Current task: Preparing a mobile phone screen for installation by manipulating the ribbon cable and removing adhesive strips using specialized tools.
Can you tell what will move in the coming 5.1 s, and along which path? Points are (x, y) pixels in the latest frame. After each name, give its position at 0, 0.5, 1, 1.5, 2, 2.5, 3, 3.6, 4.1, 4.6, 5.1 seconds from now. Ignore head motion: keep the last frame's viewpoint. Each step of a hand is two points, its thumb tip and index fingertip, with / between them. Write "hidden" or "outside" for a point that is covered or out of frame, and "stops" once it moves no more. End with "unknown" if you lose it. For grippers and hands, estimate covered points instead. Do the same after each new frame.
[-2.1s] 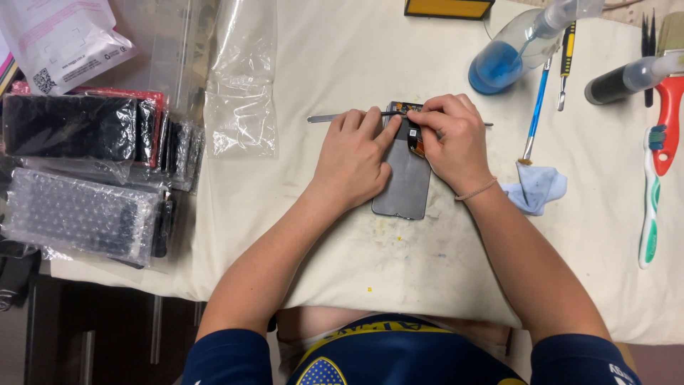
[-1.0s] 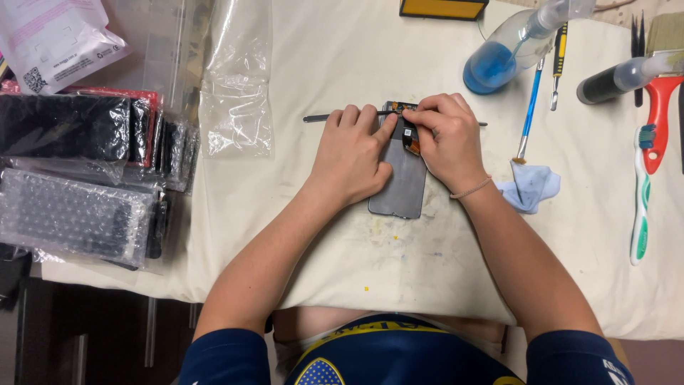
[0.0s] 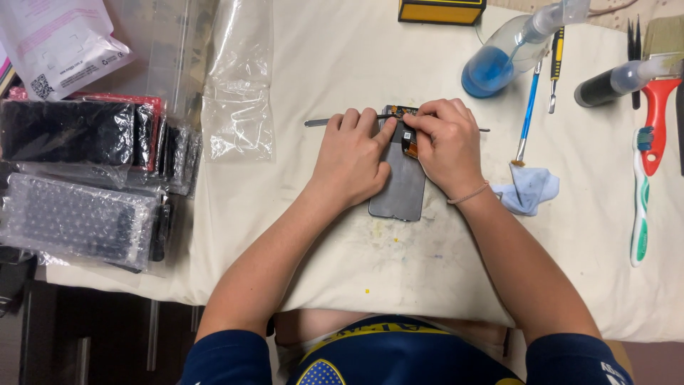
phone screen with ribbon cable: (401, 165) (400, 163) (401, 163) (402, 164) (401, 164) (403, 164) (398, 163) (352, 131) stops
long black tweezers: (351, 120) (350, 119) (351, 119) (353, 120) (350, 120) (350, 121) (335, 105) stops
thin metal pick tool: (444, 124) (445, 124) (443, 120) (444, 120) (446, 122) (456, 123) (455, 124) (453, 142) stops
left hand: (378, 162)/(393, 123) (378, 162)/(392, 122) (379, 161)/(393, 122) (379, 161)/(393, 123) (378, 161)/(392, 122) (381, 163)/(385, 125) (434, 192)/(405, 152) (364, 157)/(392, 143) (377, 187)/(401, 149) (386, 191)/(401, 149) (385, 194)/(400, 151)
right hand: (418, 119)/(405, 120) (420, 120)/(406, 119) (417, 118)/(402, 118) (418, 117)/(403, 118) (420, 120)/(405, 120) (435, 113)/(421, 106) (437, 119)/(424, 110) (421, 142)/(415, 139) (416, 140)/(411, 140) stops

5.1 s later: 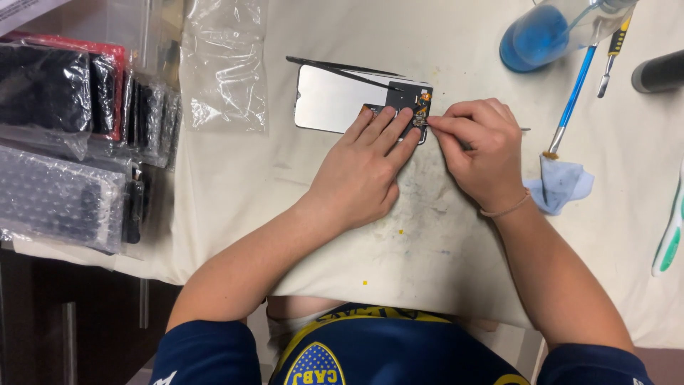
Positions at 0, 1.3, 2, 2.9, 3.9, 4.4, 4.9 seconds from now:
thin metal pick tool: (476, 126) (475, 125) (475, 126) (474, 126) (476, 114) (477, 113) (478, 109)
right hand: (435, 119)/(430, 122) (439, 116)/(431, 112) (440, 114)/(433, 108) (436, 119)/(430, 114) (441, 103)/(439, 90) (439, 104)/(436, 100) (441, 98)/(436, 100)

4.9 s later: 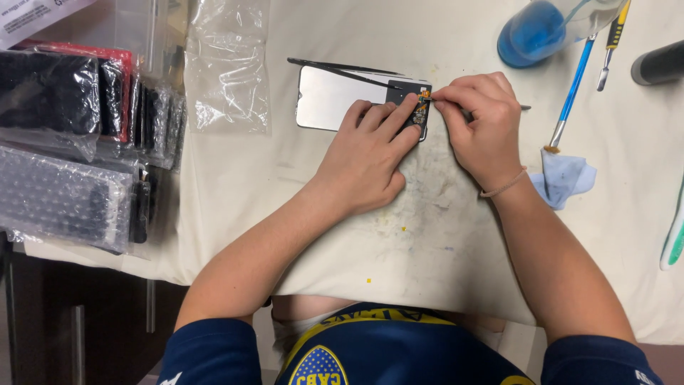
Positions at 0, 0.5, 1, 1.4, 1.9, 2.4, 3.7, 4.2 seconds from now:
left hand: (392, 168)/(412, 135) (398, 161)/(410, 133) (414, 111)/(412, 100) (409, 109)/(412, 103) (396, 132)/(408, 112) (394, 133)/(398, 126) (396, 135)/(393, 139) (395, 136)/(392, 140)

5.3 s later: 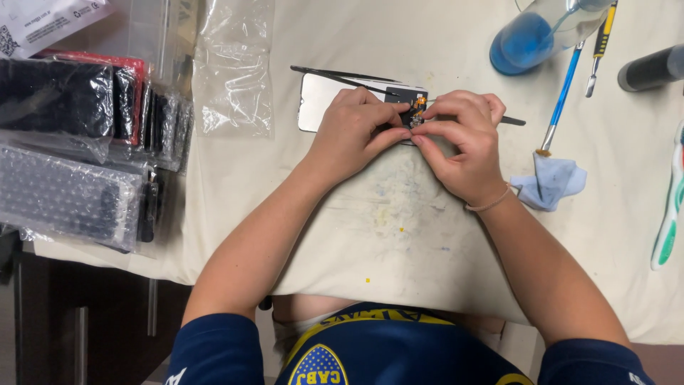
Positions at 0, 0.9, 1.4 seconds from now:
left hand: (410, 133)/(397, 128) (419, 140)/(419, 106) (416, 145)/(416, 111)
right hand: (411, 130)/(414, 131) (431, 95)/(431, 95) (425, 96)/(426, 97)

